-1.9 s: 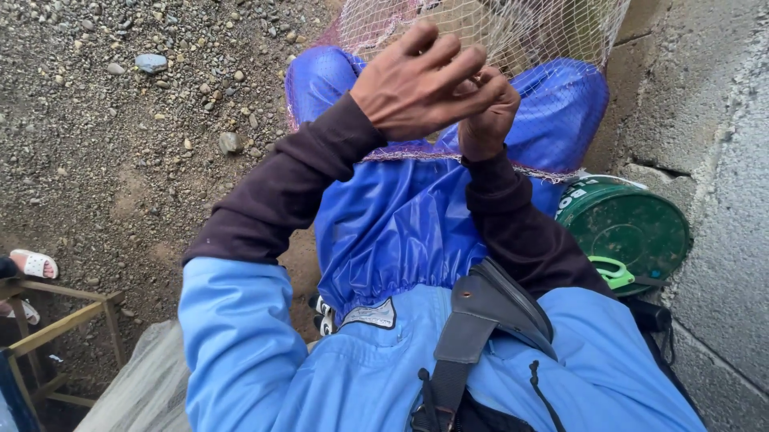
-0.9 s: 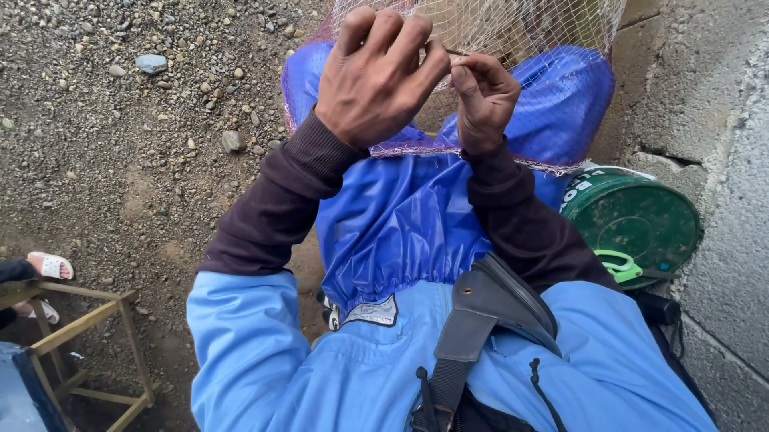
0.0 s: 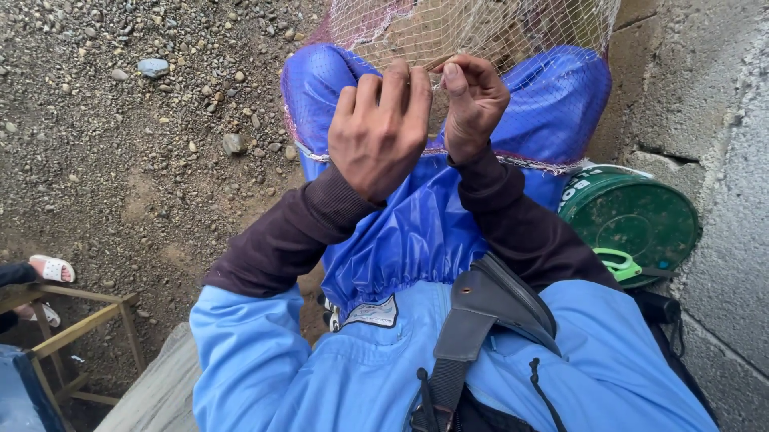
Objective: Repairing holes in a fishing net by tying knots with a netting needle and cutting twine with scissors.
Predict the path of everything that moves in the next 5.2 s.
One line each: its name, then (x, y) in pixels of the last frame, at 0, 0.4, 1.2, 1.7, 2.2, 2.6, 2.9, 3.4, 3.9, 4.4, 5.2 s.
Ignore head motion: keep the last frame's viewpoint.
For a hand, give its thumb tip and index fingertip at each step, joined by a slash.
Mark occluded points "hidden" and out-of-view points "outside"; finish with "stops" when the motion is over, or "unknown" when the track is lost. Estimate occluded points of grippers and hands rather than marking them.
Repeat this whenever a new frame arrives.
wooden netting needle: (421, 71) (426, 59) (479, 102) (504, 124) (389, 107) (343, 73) (364, 75) (384, 106) (386, 162) (384, 157) (394, 172)
left hand: (408, 81)/(408, 60) (422, 68)/(421, 48) (486, 76)/(505, 47) (526, 163)/(540, 161) (434, 120)/(441, 107) (386, 66)/(392, 50) (410, 80)/(408, 74) (392, 122)/(418, 77) (401, 141)/(415, 114) (401, 138)/(416, 115) (414, 161)/(428, 136)

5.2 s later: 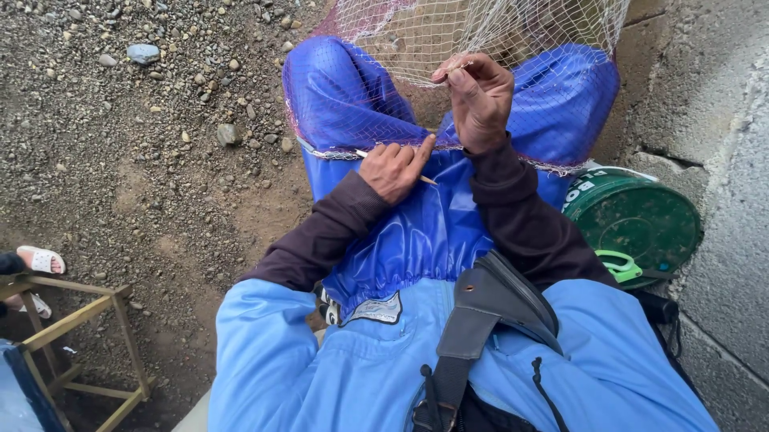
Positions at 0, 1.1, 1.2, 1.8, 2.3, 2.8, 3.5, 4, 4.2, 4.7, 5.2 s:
wooden netting needle: (396, 168) (403, 162) (404, 159) (404, 157) (415, 172) (410, 157) (409, 154) (409, 153) (409, 153) (407, 152) (403, 145)
left hand: (416, 157)/(431, 131) (416, 149)/(431, 124) (414, 145)/(429, 119) (413, 142)/(429, 116) (433, 156)/(452, 133) (428, 141)/(439, 118) (423, 142)/(434, 119) (421, 139)/(432, 115) (421, 140)/(432, 116) (419, 139)/(427, 116) (418, 133)/(426, 109)
right hand: (452, 78)/(458, 68) (459, 82)/(460, 70) (464, 89)/(461, 69) (470, 71)/(470, 64) (470, 67)/(472, 45) (466, 63)/(470, 54) (465, 61)/(466, 60) (459, 67)/(468, 56) (459, 65)/(465, 57) (457, 67)/(462, 61) (463, 71)/(464, 62)

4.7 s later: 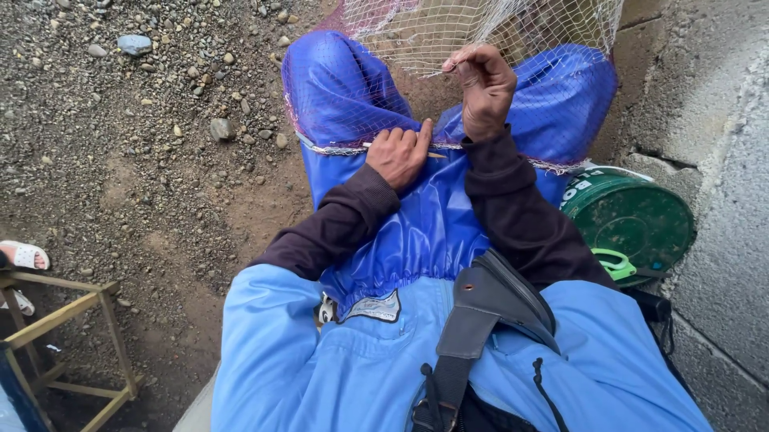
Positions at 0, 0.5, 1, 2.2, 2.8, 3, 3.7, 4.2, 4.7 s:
wooden netting needle: (405, 150) (402, 144) (420, 166) (457, 252) (412, 230) (373, 192) (413, 70) (414, 69) (412, 62)
left hand: (418, 138)/(426, 115) (416, 132)/(425, 107) (436, 152)/(449, 127) (490, 251)/(508, 238) (456, 222)/(466, 202) (423, 154)/(422, 128) (417, 68)/(426, 45) (417, 67)/(428, 45) (453, 70)/(474, 53)
right hand: (458, 65)/(463, 60) (464, 69)/(466, 60) (471, 66)/(474, 39) (469, 81)/(473, 53) (464, 68)/(469, 58) (462, 66)/(465, 57) (451, 70)/(458, 59) (454, 68)/(460, 57) (453, 77)/(454, 58)

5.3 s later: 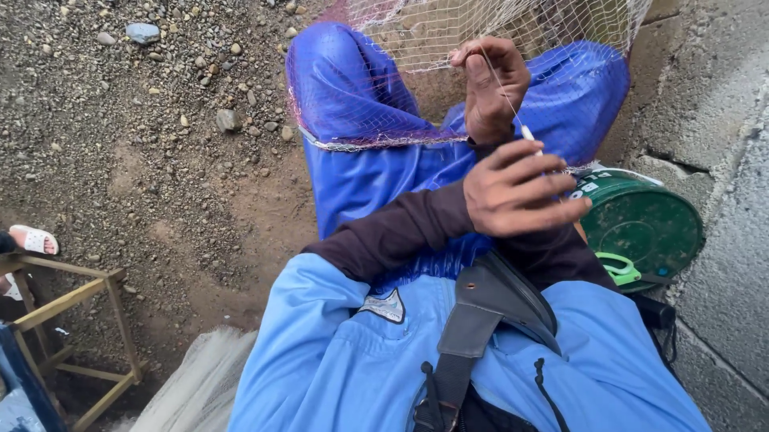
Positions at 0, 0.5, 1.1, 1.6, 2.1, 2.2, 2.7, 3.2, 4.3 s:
wooden netting needle: (556, 186) (573, 229) (581, 240) (584, 256) (383, 218) (389, 184) (412, 68) (425, 78) (398, 143)
left hand: (571, 202)/(587, 198) (595, 242)/(614, 240) (605, 266)/(619, 254) (601, 274)/(621, 277) (416, 212)/(431, 197) (428, 140)/(434, 128) (457, 84)/(463, 33) (412, 128)/(441, 97) (418, 133)/(431, 109)
right hand: (473, 60)/(474, 49) (461, 59)/(470, 48) (459, 62)/(467, 51) (444, 83)/(460, 47) (453, 100)/(467, 43) (453, 102)/(468, 42) (454, 97)/(470, 40) (454, 82)/(470, 38) (469, 59)/(467, 45)

